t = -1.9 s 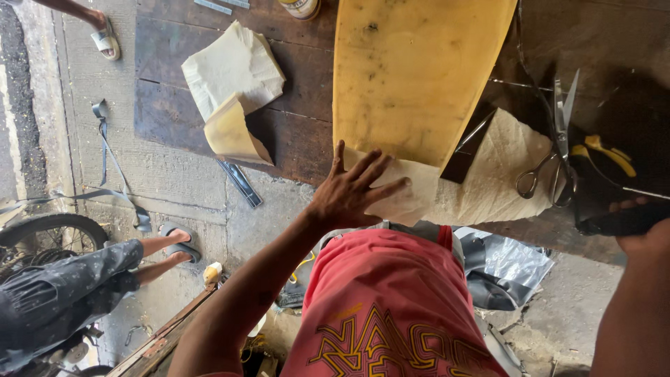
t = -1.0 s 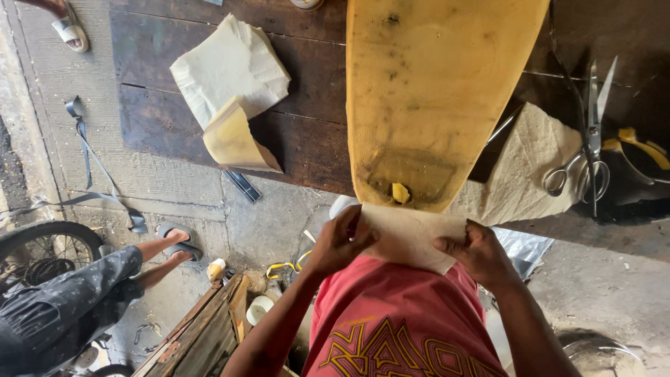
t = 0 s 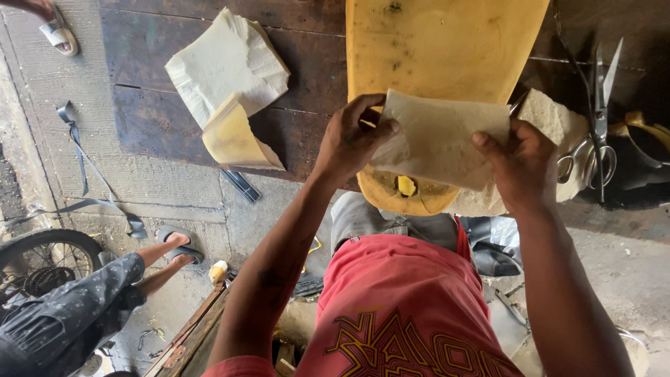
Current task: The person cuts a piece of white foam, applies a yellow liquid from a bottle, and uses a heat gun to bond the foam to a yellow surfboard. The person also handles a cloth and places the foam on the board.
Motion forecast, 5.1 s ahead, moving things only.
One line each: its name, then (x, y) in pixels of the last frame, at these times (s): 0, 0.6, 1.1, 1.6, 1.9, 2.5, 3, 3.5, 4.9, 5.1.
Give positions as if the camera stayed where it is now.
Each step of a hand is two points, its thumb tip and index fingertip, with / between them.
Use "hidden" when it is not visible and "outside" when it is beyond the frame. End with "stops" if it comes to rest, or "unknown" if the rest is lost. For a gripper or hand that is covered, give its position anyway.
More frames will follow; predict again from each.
rectangular white foam patch: (440, 138) (414, 170) (409, 170) (408, 163) (407, 164) (406, 159) (409, 160) (422, 157) (413, 136) (413, 136)
left hand: (392, 127)/(384, 104) (383, 165)/(370, 141) (382, 166)/(369, 145) (383, 161)/(370, 140) (382, 162)/(371, 141) (382, 162)/(370, 147) (383, 162)/(369, 147) (422, 181)/(427, 154) (417, 164)/(421, 128) (414, 167)/(417, 135)
right hand: (478, 141)/(488, 134) (443, 173)/(462, 171) (440, 181)/(459, 178) (439, 177)/(460, 176) (438, 176)/(458, 177) (441, 174)/(473, 164) (438, 172)/(476, 163) (428, 171)/(445, 148) (424, 164)/(437, 131) (423, 165)/(432, 135)

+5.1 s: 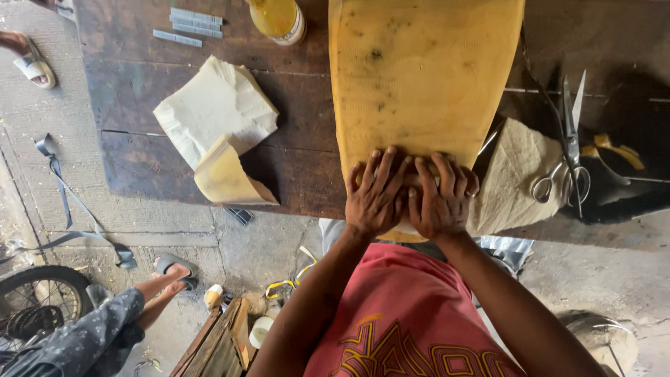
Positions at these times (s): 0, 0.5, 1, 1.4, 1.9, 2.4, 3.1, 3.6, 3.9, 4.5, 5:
long yellow foam board: (423, 71) (423, 71) (423, 71) (423, 71) (423, 71) (423, 71) (422, 30) (435, 41) (450, 36) (433, 23) (433, 24)
left hand: (404, 189)/(405, 158) (405, 189)/(405, 156) (396, 210)/(399, 164) (392, 195)/(380, 139) (388, 221)/(353, 163) (378, 188)/(335, 144) (348, 142)/(311, 107) (322, 136)/(298, 85) (321, 125)/(302, 69) (304, 116)/(270, 70) (430, 177)/(439, 145)
right hand: (413, 188)/(420, 158) (411, 186)/(421, 157) (400, 210)/(433, 154) (419, 202)/(478, 149) (387, 224)/(441, 184) (418, 203)/(448, 179) (401, 187)/(410, 177) (402, 203)/(405, 186) (457, 190)/(461, 180) (465, 95)/(464, 98) (513, 189)/(533, 175)

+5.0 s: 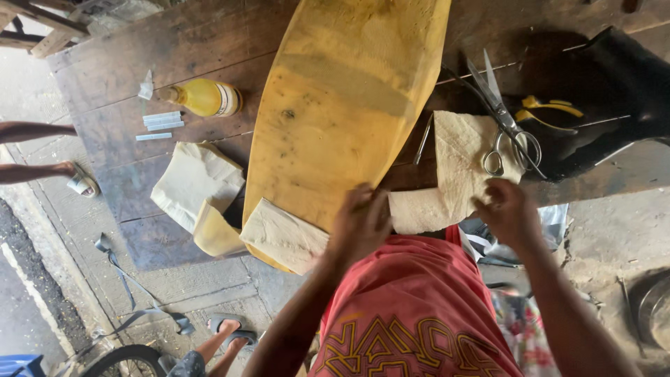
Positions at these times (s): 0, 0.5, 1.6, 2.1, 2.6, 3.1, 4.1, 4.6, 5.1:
large curved white foam sheet: (463, 171) (455, 180) (396, 145) (440, 164) (453, 207) (447, 204) (431, 195) stops
bottle of yellow glue: (207, 97) (207, 97) (207, 97) (207, 97) (207, 97) (207, 97) (194, 97) (188, 104) (452, 256)
left hand: (389, 219)/(383, 191) (428, 253)/(421, 191) (291, 86)/(307, 83) (390, 180)/(387, 158) (387, 223)/(397, 188) (367, 234)/(384, 199) (232, 92)/(174, 84) (213, 106)/(182, 88) (444, 275)/(445, 224)
right hand: (471, 201)/(485, 181) (480, 195)/(483, 200) (413, 100)/(425, 106) (480, 158)/(470, 165) (450, 229)/(464, 225) (448, 217)/(474, 197) (464, 245)/(489, 228) (465, 223)/(475, 212) (470, 227)/(430, 219)

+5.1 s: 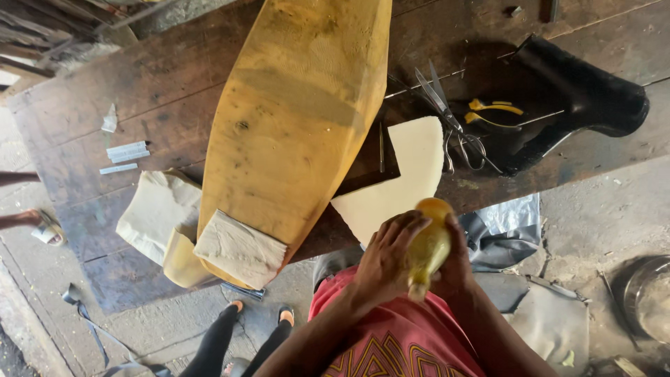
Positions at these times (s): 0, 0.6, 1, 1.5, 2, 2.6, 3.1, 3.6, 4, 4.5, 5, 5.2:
large curved white foam sheet: (406, 185) (431, 191) (410, 202) (409, 181) (416, 198) (396, 219) (393, 211) (386, 208) (396, 191) (393, 206) (374, 226) (386, 212)
bottle of yellow glue: (428, 246) (520, 229) (515, 191) (522, 171) stops
left hand: (432, 268)/(426, 216) (421, 199)/(407, 162) (399, 212)/(371, 183) (406, 204)/(398, 192) (352, 179)/(355, 174) (394, 200)/(388, 182) (379, 191)/(377, 184) (379, 183)/(373, 184) (378, 207)/(344, 172) (380, 226)/(371, 185) (349, 221)/(349, 185) (353, 226)/(351, 190)
right hand: (454, 218)/(416, 214) (530, 204)/(483, 208) (525, 173)/(477, 178) (489, 207)/(463, 211) (430, 255)/(429, 226) (426, 222)/(433, 185) (411, 206)/(413, 180) (395, 211)/(393, 184) (416, 197)/(415, 189) (417, 211)/(418, 172) (421, 214)/(408, 211) (408, 225)/(400, 213)

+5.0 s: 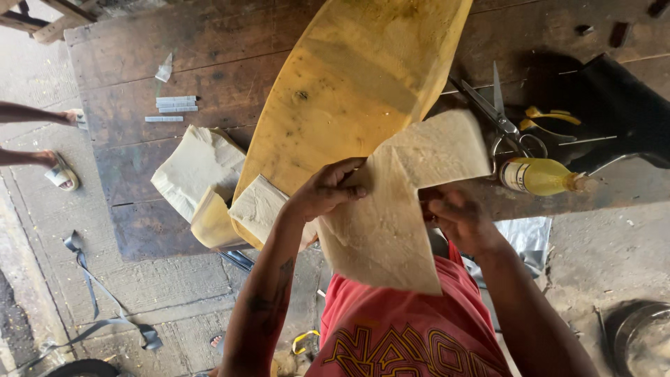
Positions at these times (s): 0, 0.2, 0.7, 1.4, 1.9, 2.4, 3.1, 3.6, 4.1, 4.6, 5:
large curved white foam sheet: (393, 199) (397, 190) (354, 192) (351, 218) (351, 207) (374, 194) (346, 198) (368, 189) (362, 183) (363, 177) (385, 171)
large metal scissors: (506, 127) (506, 127) (506, 127) (515, 82) (541, 44) (518, 116) (476, 245) (503, 255) (534, 230) (480, 215) (448, 237)
left hand: (366, 193)/(370, 160) (366, 199)/(371, 166) (337, 191)/(339, 166) (324, 224)/(325, 201) (322, 207)/(323, 189) (341, 200)/(336, 187) (314, 205)/(310, 177) (347, 194)/(341, 162) (344, 188)/(338, 164) (346, 180)/(341, 146) (370, 176)/(357, 147)
right hand: (435, 199)/(420, 197) (418, 209)/(411, 199) (458, 134)/(491, 98) (518, 49)/(523, 43) (567, 7)/(575, 6) outside (479, 249)/(461, 226) (475, 309)/(467, 275) (589, 319)/(530, 278) (460, 253)/(470, 239) (442, 286)/(443, 231)

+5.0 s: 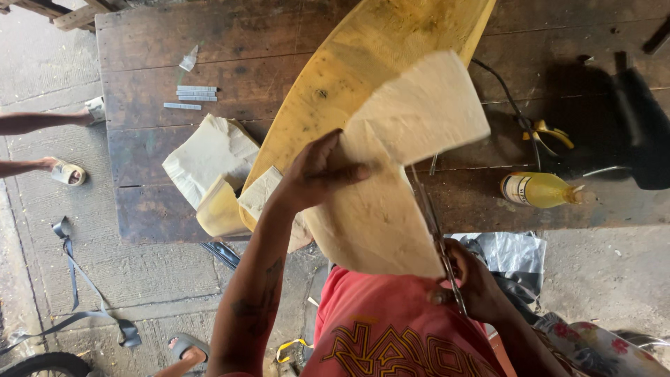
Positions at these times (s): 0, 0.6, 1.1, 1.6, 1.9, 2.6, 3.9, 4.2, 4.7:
large curved white foam sheet: (385, 178) (385, 226) (377, 224) (393, 232) (390, 235) (383, 248) (275, 96) stops
small white foam offcut: hidden hidden hidden hidden hidden (444, 183) (187, 78) (188, 87) (401, 211)
large metal scissors: (439, 243) (428, 236) (417, 230) (433, 233) (433, 224) (428, 233) (451, 225) (459, 197) (465, 161)
left hand: (370, 175)/(361, 149) (390, 203)/(375, 164) (381, 200)/(374, 154) (406, 190)/(386, 186) (414, 193)/(406, 187) (408, 185)/(428, 139) (216, 122)/(189, 99) (225, 150)/(198, 133) (378, 231)/(383, 222)
right hand: (430, 294)/(436, 242) (409, 273)/(410, 238) (414, 258)/(414, 243) (423, 266)/(428, 244) (425, 251)/(426, 234) (418, 261)/(423, 244) (425, 242)/(448, 237) (434, 220)/(456, 217) (443, 195)/(469, 172)

